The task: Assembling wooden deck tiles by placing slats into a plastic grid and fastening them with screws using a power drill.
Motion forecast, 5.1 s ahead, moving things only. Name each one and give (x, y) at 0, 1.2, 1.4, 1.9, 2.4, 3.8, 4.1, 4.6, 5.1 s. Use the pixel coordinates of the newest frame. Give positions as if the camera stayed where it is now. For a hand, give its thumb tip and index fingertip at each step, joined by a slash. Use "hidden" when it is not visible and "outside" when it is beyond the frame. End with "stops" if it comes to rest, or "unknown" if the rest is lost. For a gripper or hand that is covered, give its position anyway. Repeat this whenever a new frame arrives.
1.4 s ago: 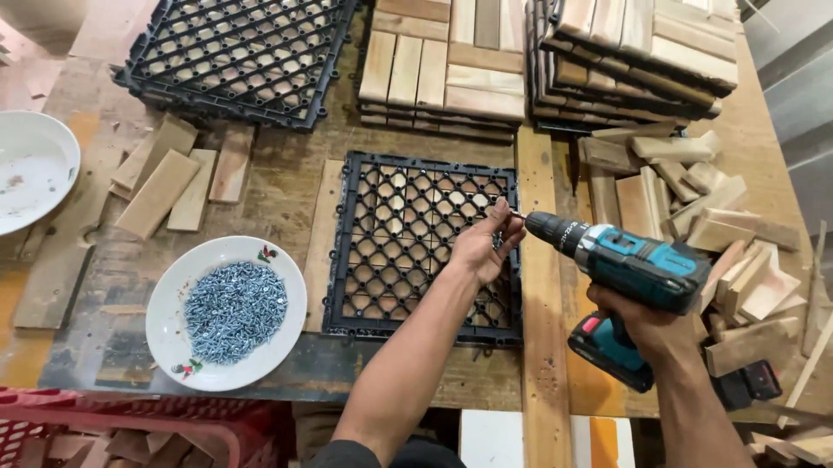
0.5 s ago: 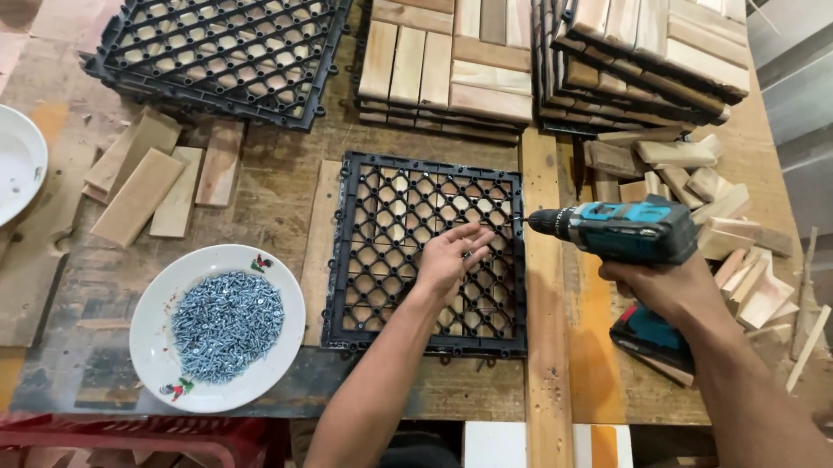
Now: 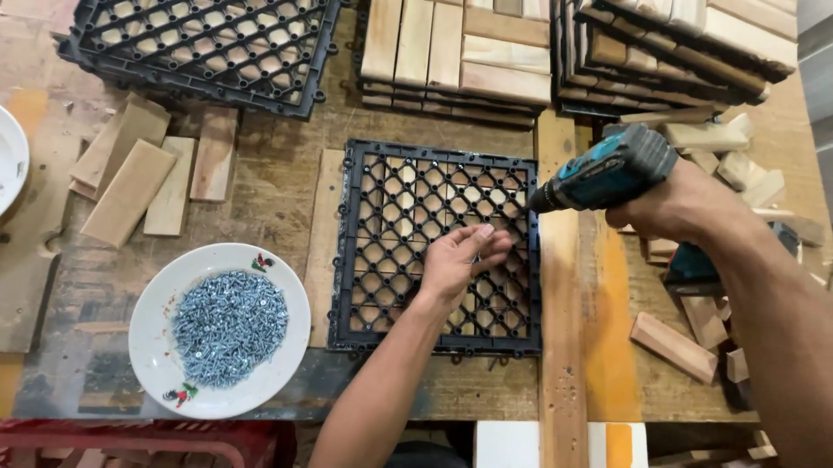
teal and black cordless drill: (609, 175) (669, 354) (663, 338) (650, 261) (653, 253) (695, 304) (688, 308) (654, 257) (642, 240)
handful of small silver screws: (475, 257) (501, 294) (508, 289) (468, 272) (476, 271) (512, 274) (519, 274) (487, 290) (474, 285)
left hand: (490, 229)/(493, 227) (528, 263)/(528, 272) (523, 250)/(528, 261) (476, 253)/(482, 242) (483, 247)/(491, 244) (521, 234)/(529, 240) (528, 238)/(534, 242) (493, 270)/(506, 257) (478, 262)/(496, 254)
right hand: (620, 226)/(614, 202) (623, 361)/(643, 330) (626, 359)/(648, 320) (627, 299)/(638, 303) (633, 296)/(647, 305) (647, 336)/(672, 307) (642, 342)/(677, 286) (635, 302)/(653, 311) (623, 284)/(637, 284)

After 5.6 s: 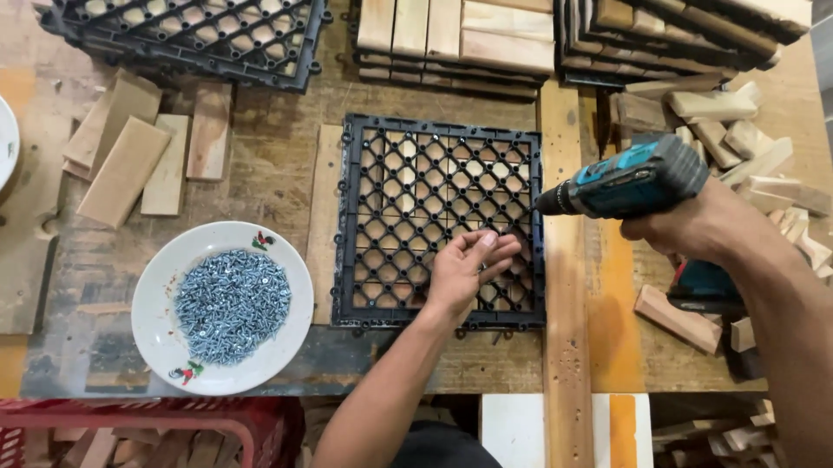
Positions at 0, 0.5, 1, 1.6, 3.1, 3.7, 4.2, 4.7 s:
teal and black cordless drill: (627, 182) (617, 201) (699, 335) (685, 278) (685, 369) (633, 382) (668, 441) (682, 328)
handful of small silver screws: (480, 265) (485, 256) (509, 269) (482, 273) (468, 298) (477, 303) (486, 348) (464, 301)
left hand: (489, 234)/(497, 231) (505, 233)/(507, 224) (520, 235)/(529, 241) (488, 270)/(505, 250) (482, 270)/(490, 270) (490, 268)/(500, 276) (523, 326)/(524, 340) (476, 280)/(485, 270)
right hand: (633, 233)/(636, 222) (614, 252)/(625, 208) (648, 336)/(656, 357) (642, 291)/(663, 267) (634, 369)/(642, 406) (584, 405)/(586, 395) (618, 437)/(622, 394) (645, 345)/(672, 300)

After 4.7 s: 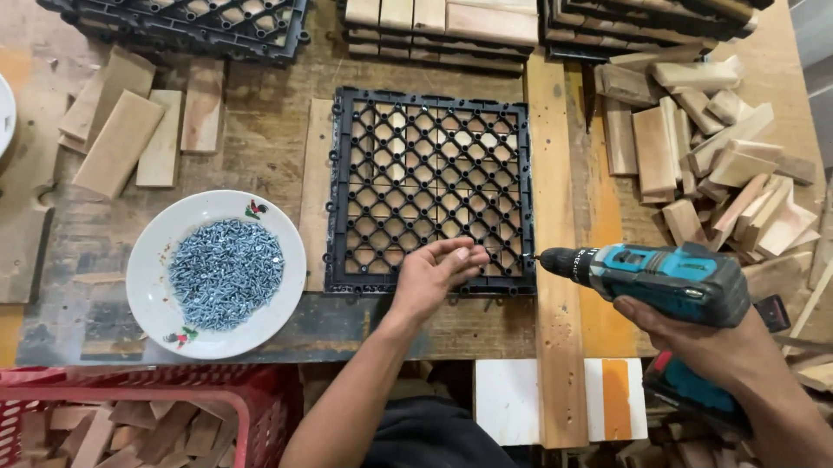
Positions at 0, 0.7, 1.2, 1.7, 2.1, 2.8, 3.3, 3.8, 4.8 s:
teal and black cordless drill: (661, 283) (622, 258) (661, 360) (654, 363) (655, 372) (599, 263) (584, 262) (648, 361) (570, 298)
handful of small silver screws: (452, 272) (452, 273) (459, 291) (465, 299) (470, 319) (441, 301) (435, 296) (449, 314) (393, 291)
left hand: (463, 250)/(472, 241) (468, 244)/(474, 249) (471, 254)/(479, 263) (484, 270)/(491, 280) (494, 294)/(499, 303) (456, 278)/(465, 276) (452, 277)/(454, 270) (454, 272)/(464, 283) (389, 270)/(405, 257)
right hand: (625, 301)/(651, 259) (591, 295)/(604, 259) (607, 373)/(614, 350) (620, 391)/(614, 347) (612, 386)/(607, 312) (560, 293)/(567, 268) (562, 306)/(566, 254) (617, 397)/(615, 354) (536, 335)/(557, 306)

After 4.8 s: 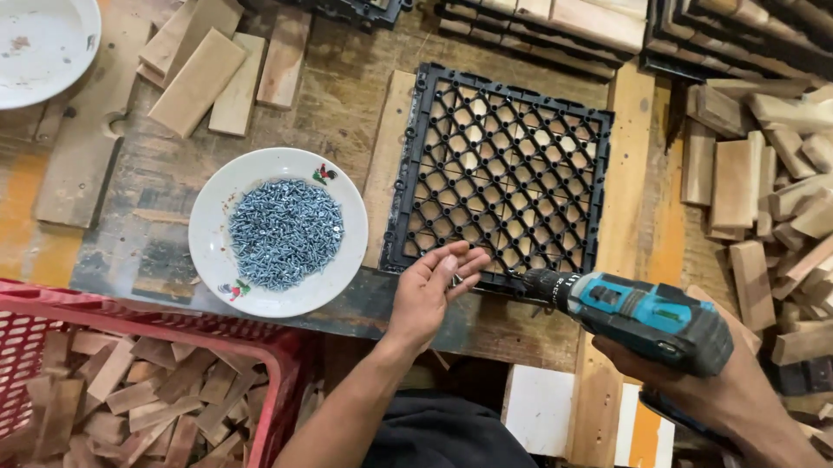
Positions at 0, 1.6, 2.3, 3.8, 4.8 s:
teal and black cordless drill: (647, 321) hidden (540, 206) (579, 208) (547, 136)
handful of small silver screws: (454, 279) (465, 296) (413, 269) (409, 198) (402, 209)
left hand: (455, 258)/(470, 248) (473, 252)/(479, 269) (418, 249)/(425, 234) (415, 162)/(430, 158) (408, 183)/(418, 175)

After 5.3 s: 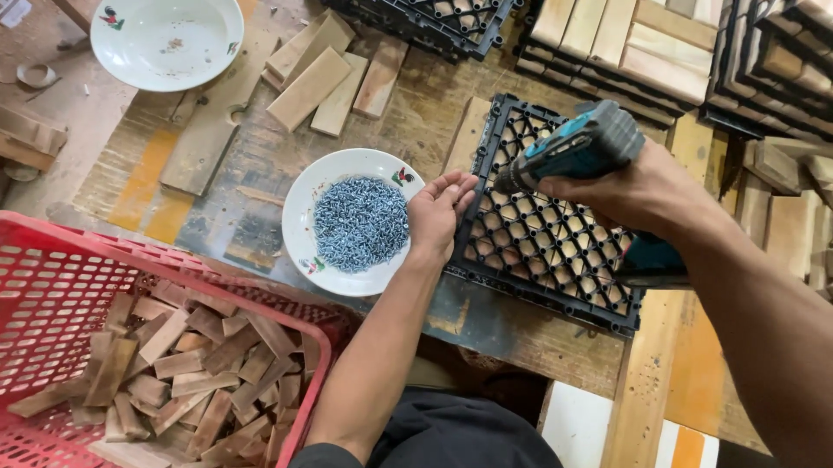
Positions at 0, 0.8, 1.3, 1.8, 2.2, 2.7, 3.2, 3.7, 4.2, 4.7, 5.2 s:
teal and black cordless drill: (577, 149) (559, 162) (681, 242) (727, 253) (689, 260) (649, 237) (635, 235) (723, 274) (699, 297) (684, 208) (636, 168)
handful of small silver screws: (450, 204) (454, 172) (507, 209) (518, 231) (501, 217) (505, 223) (507, 226) (521, 221) (530, 244) (496, 214) (489, 215)
left hand: (459, 185)/(464, 174) (463, 147)/(464, 150) (521, 164)/(520, 178) (541, 202)/(544, 208) (518, 198)/(521, 192) (523, 200)/(518, 201) (530, 205)/(534, 200) (541, 197)/(543, 207) (558, 207)/(555, 224) (504, 197)/(509, 186) (497, 202)/(494, 184)
right hand: (550, 187)/(563, 158) (512, 205)/(547, 184) (625, 256)/(641, 249) (674, 279)/(694, 248) (647, 286)/(662, 262) (618, 275)/(625, 222) (609, 274)/(608, 233) (669, 294)/(689, 262) (656, 323)/(666, 273) (644, 233)/(653, 215) (606, 211)/(611, 177)

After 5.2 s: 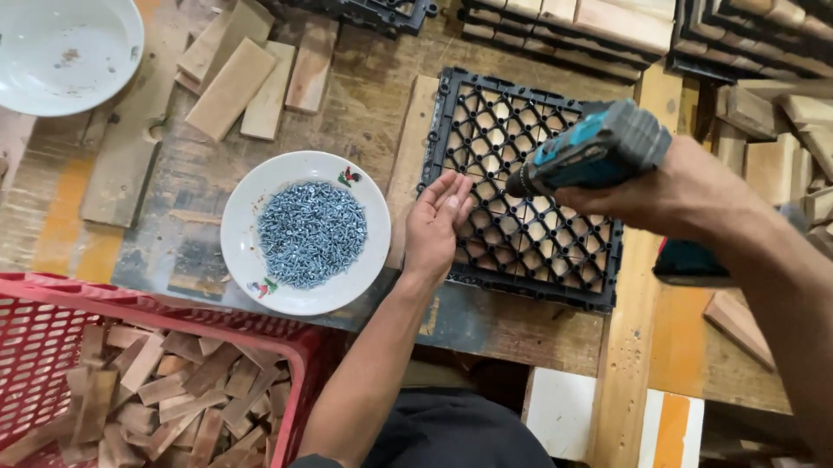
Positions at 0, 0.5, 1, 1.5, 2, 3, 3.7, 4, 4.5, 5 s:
teal and black cordless drill: (595, 149) (576, 154) (682, 274) (695, 312) (689, 226) (650, 213) (703, 315) (711, 295) (733, 225) (715, 184)
handful of small silver screws: (452, 208) (449, 210) (483, 235) (519, 246) (492, 226) (496, 229) (525, 246) hidden hidden hidden
left hand: (457, 194)/(454, 172) (456, 193)/(456, 176) (495, 193)/(507, 197) (543, 207)/(549, 221) (511, 224)/(515, 197) (509, 218)/(517, 205) (543, 212)/(547, 216) (565, 211)/(565, 224) (579, 247)/(540, 180) (576, 246)/(543, 184)
right hand: (566, 202)/(571, 159) (554, 208)/(560, 171) (628, 293)/(651, 254) (648, 339)/(680, 272) (646, 252)/(670, 220) (619, 259)/(634, 203) (652, 332)/(664, 309) (687, 330)/(701, 280) (701, 266)/(717, 227) (689, 238)/(687, 205)

